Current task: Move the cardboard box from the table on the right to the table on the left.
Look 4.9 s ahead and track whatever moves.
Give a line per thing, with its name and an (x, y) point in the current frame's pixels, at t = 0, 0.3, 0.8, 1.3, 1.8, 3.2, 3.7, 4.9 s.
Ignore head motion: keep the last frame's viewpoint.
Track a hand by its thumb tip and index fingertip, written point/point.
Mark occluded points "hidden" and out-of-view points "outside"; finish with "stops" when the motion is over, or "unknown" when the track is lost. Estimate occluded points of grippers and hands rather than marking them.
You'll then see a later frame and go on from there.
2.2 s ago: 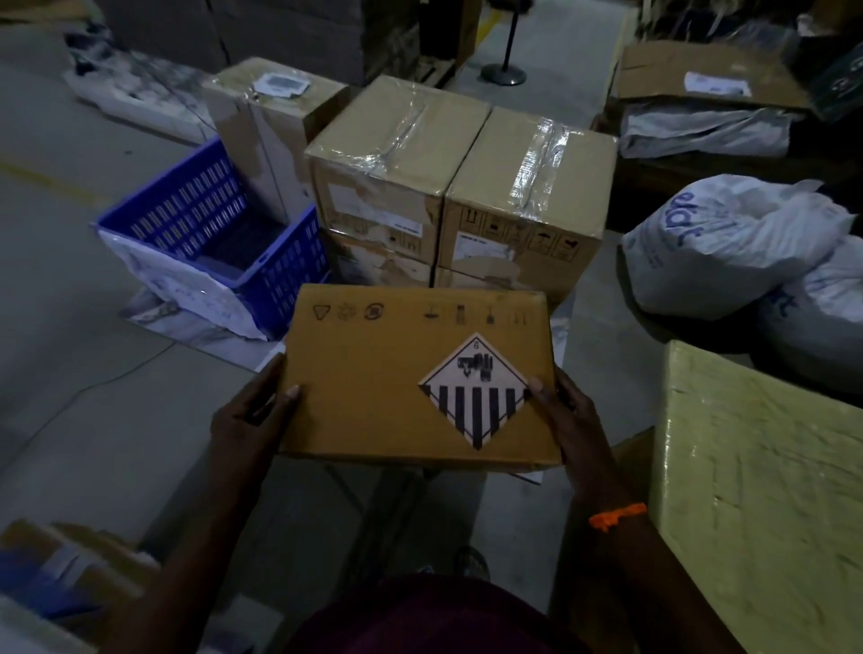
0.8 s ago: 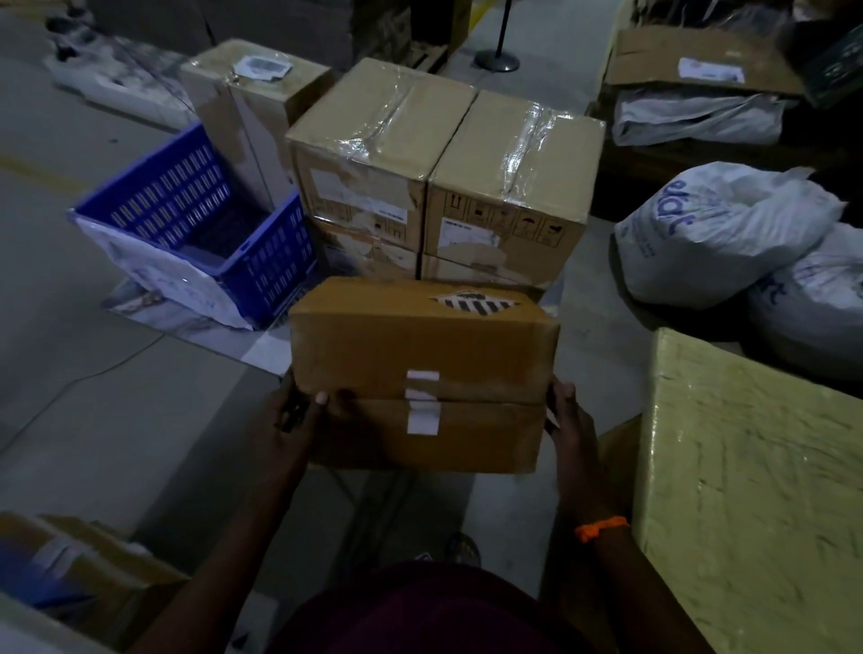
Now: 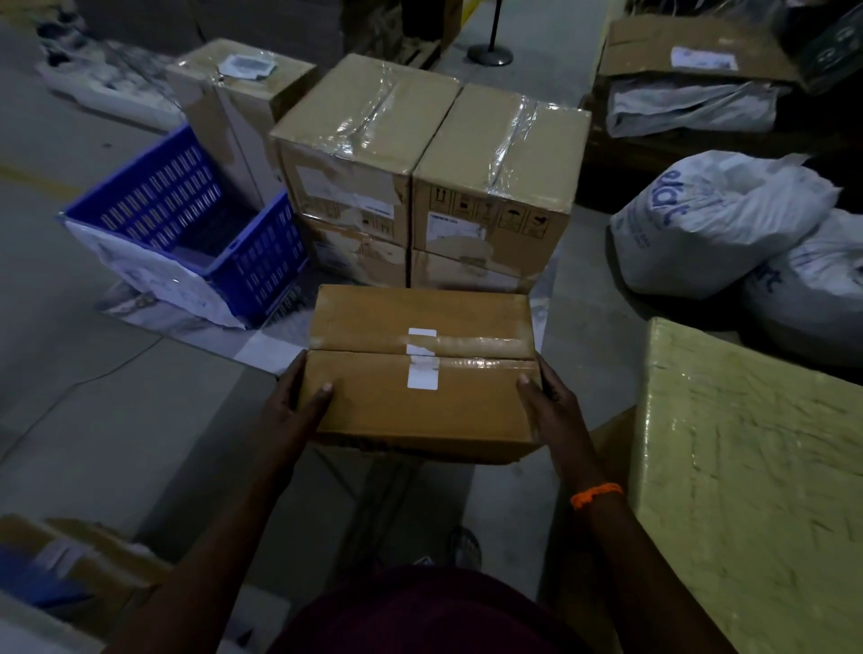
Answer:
brown cardboard box with hazard labels: (423, 371) (423, 372) (429, 398) (420, 398) (428, 383) (389, 322) (392, 337) (341, 317)
left hand: (331, 378)/(307, 349) (295, 398)/(320, 399) (306, 395)/(301, 366) (336, 409)/(290, 363) (351, 380)/(348, 350) (404, 335)/(372, 270) (301, 327)/(290, 309) (257, 330)/(234, 282)
right hand: (522, 374)/(524, 351) (548, 392)/(526, 393) (575, 356)/(539, 351) (531, 375)/(523, 357) (536, 378)/(530, 366) (510, 360)/(500, 347) (517, 318)/(488, 322) (483, 228)/(446, 250)

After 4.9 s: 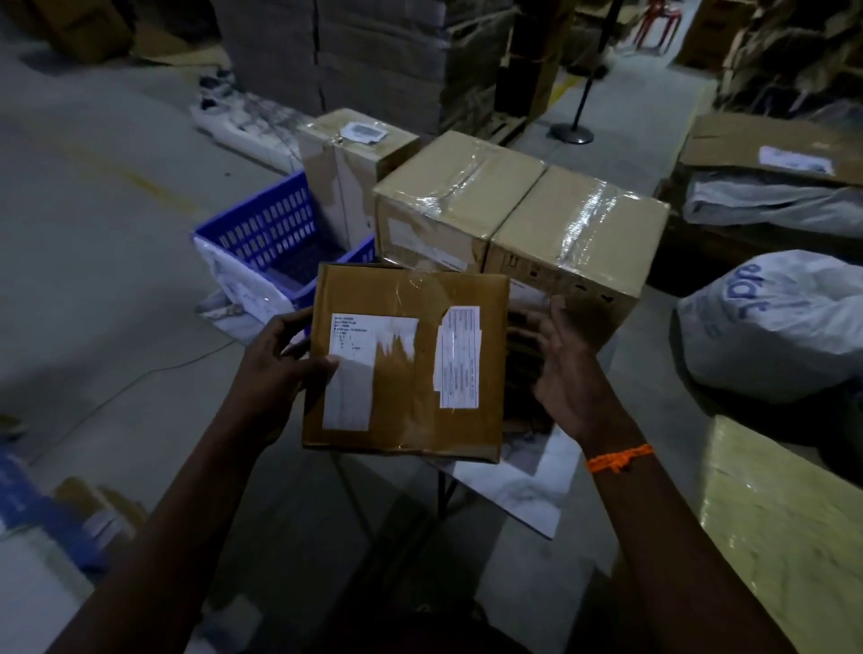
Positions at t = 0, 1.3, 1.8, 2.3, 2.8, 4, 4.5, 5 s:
brown cardboard box with hazard labels: (407, 361) (485, 455) (481, 416) (496, 396) (483, 414) (445, 403) (310, 268) (166, 124)
left hand: (334, 360)/(323, 315) (419, 468)/(386, 444) (416, 428)/(383, 384) (407, 459)/(415, 445) (424, 491)/(400, 472) (368, 387)/(342, 368) unknown
right hand: (552, 302)/(512, 315) (530, 422)/(524, 410) (538, 374)/(530, 348) (589, 392)/(567, 375) (590, 423)/(565, 408) (534, 457)/(526, 353) unknown

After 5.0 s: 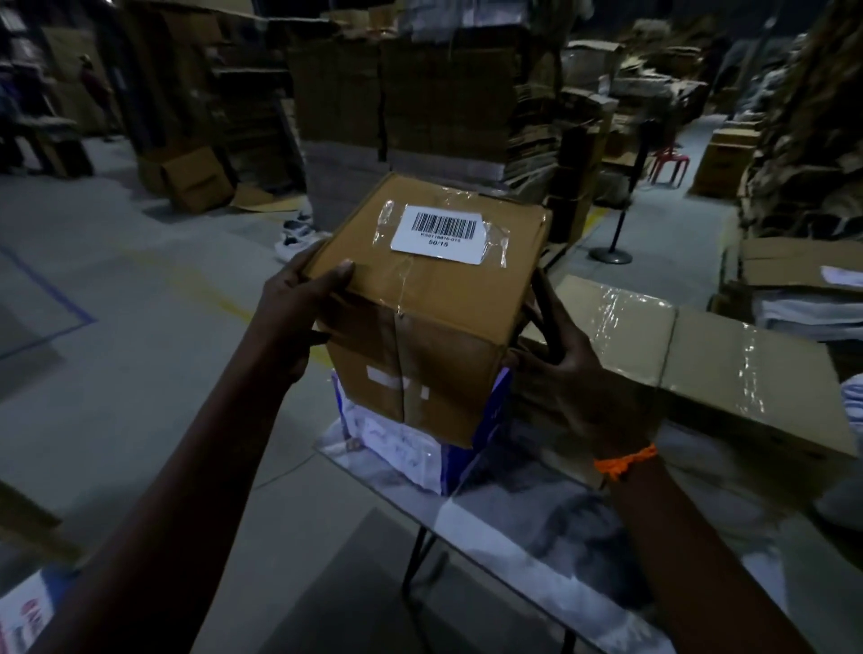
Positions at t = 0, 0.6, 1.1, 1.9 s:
brown cardboard box with hazard labels: (425, 307) (430, 270) (449, 281) (423, 316)
left hand: (350, 255)/(322, 237) (380, 235)/(370, 221) (407, 261)/(406, 238) (390, 306)/(382, 299)
right hand: (505, 359)/(525, 286) (461, 294)/(500, 245) (470, 310)/(520, 284) (429, 355)/(485, 323)

